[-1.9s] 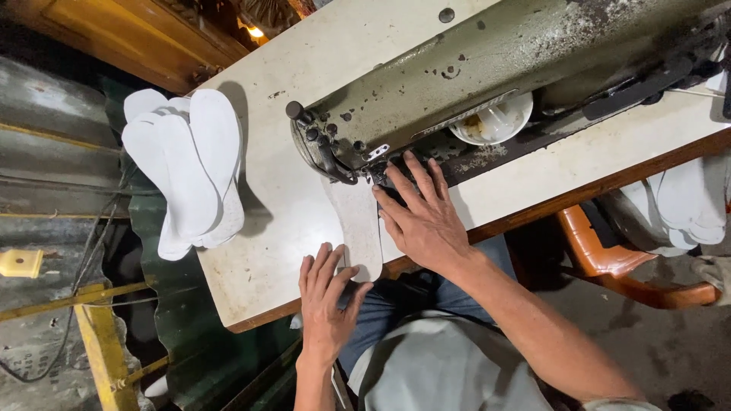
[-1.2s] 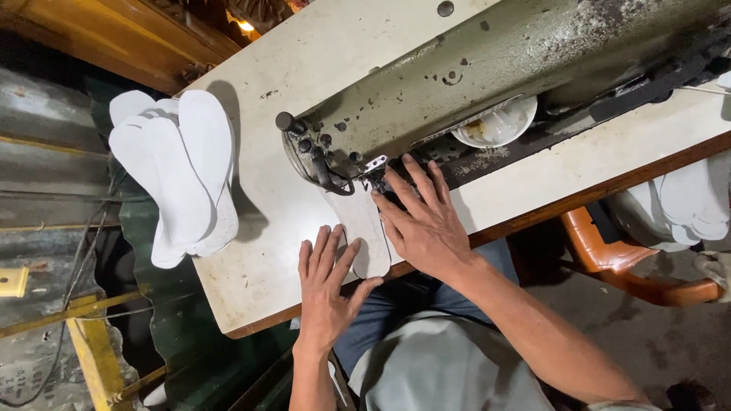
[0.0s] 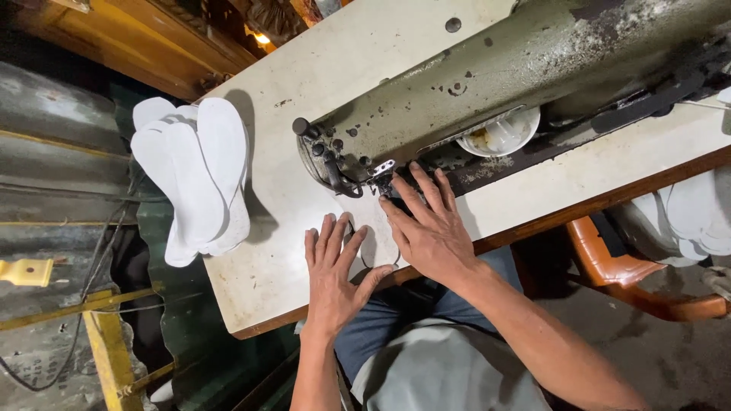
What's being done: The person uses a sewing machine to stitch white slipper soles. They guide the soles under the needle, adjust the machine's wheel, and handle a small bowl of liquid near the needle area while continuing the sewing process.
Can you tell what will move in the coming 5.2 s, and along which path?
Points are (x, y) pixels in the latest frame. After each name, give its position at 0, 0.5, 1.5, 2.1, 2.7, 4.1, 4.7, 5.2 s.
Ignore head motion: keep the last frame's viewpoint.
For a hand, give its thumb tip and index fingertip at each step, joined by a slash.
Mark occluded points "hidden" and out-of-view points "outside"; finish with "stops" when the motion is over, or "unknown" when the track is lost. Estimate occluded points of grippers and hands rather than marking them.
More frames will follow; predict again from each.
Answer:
white slipper sole: (365, 208) (364, 205) (355, 195) (350, 185) (343, 175) (337, 164) (333, 160) (328, 157)
left hand: (394, 267)/(367, 227) (391, 262)/(364, 222) (388, 251)/(360, 213) (387, 244)/(358, 204) (385, 238)/(354, 198) (375, 226)/(347, 185) (374, 218)/(347, 181) (374, 212)/(347, 180)

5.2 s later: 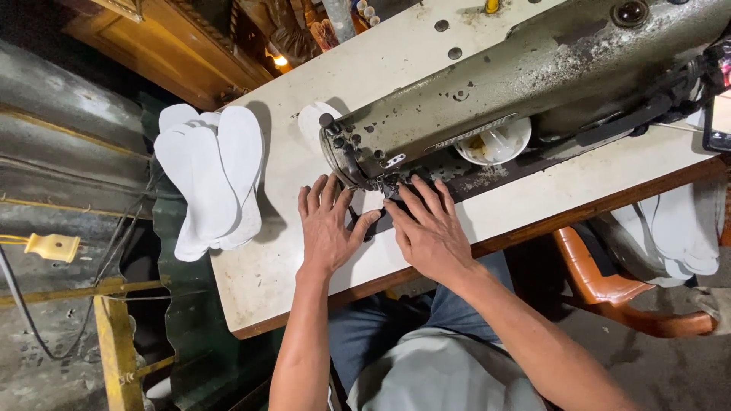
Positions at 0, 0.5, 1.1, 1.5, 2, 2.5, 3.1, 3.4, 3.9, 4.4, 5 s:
white slipper sole: (340, 161) (341, 158) (334, 158) (318, 178) (324, 217) (345, 241) (383, 243) (388, 238) (389, 229) (387, 224) (383, 216)
left hand: (380, 214)/(355, 185) (378, 210)/(353, 185) (378, 207)/(345, 166) (375, 218)/(349, 192) (384, 251)/(351, 220) (372, 275)/(347, 249) (405, 308)/(398, 287) (415, 299)/(400, 265) (427, 285)/(409, 259) (414, 280)/(404, 253) (401, 275)/(392, 246)
right hand: (396, 222)/(386, 205) (397, 223)/(385, 203) (400, 225)/(384, 204) (404, 225)/(386, 204) (404, 224)/(389, 204) (401, 225)/(389, 201) (407, 221)/(391, 206) stops

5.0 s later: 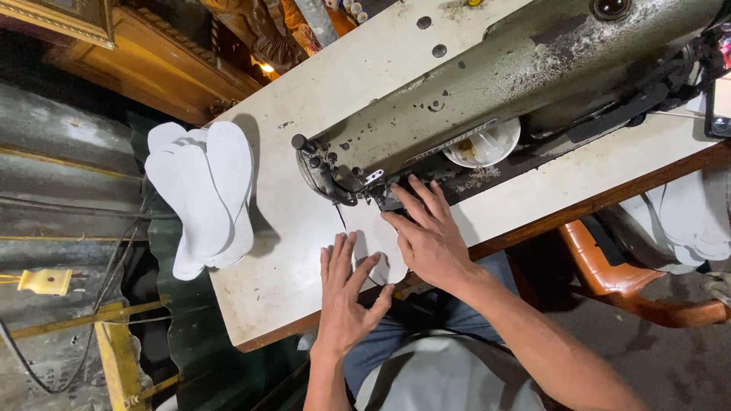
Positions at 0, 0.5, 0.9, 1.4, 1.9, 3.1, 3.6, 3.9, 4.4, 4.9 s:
white slipper sole: (369, 225) (365, 220) (364, 215) (361, 209) (355, 204) (347, 176) (345, 172) (342, 169) (336, 167) (334, 165)
left hand: (391, 284)/(380, 256) (387, 277)/(377, 248) (384, 272)/(374, 242) (376, 265)/(369, 236) (368, 259)/(363, 230) (368, 242)/(354, 215) (368, 237)/(352, 211) (367, 234)/(350, 209) (365, 229)/(344, 205) (366, 226)/(343, 210)

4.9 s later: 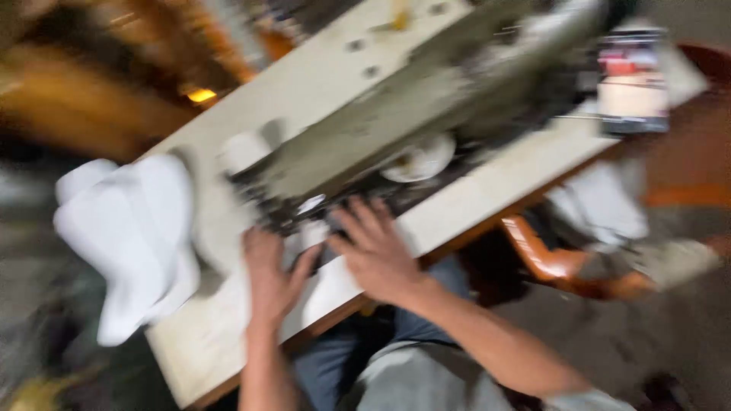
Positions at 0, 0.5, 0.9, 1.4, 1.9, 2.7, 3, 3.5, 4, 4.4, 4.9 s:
white slipper sole: (278, 192) (270, 197) (263, 200) (243, 216) (246, 234) (262, 257) (277, 263) (311, 276) (324, 274) (325, 268) (322, 264)
left hand: (319, 249)/(293, 236) (309, 247)/(285, 231) (314, 245)/(287, 239) (313, 247)/(282, 232) (309, 259)/(289, 243) (298, 277)/(276, 263) (301, 292)/(277, 276) (345, 327)/(322, 307) (361, 335)/(343, 312) (360, 329)/(334, 295) (355, 323)/(327, 290)
right hand: (348, 254)/(330, 238) (347, 257)/(332, 236) (346, 258)/(328, 232) (342, 254)/(320, 237) (333, 250)/(319, 234) (333, 250)/(321, 233) (336, 251)/(320, 232) (340, 248)/(326, 230) stops

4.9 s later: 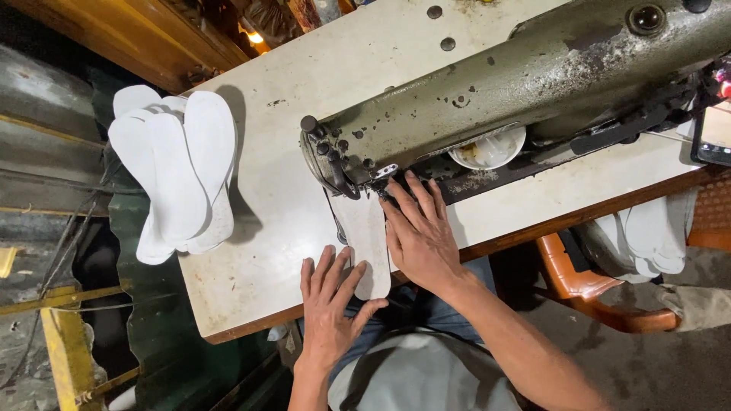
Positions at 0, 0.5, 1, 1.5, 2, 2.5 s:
white slipper sole: (364, 235) (361, 228) (360, 223) (360, 216) (359, 209) (356, 205)
left hand: (385, 300)/(365, 262) (381, 293)/(360, 261) (379, 286)/(358, 258) (379, 279)/(356, 252) (381, 270)/(359, 245) (380, 263)/(357, 239)

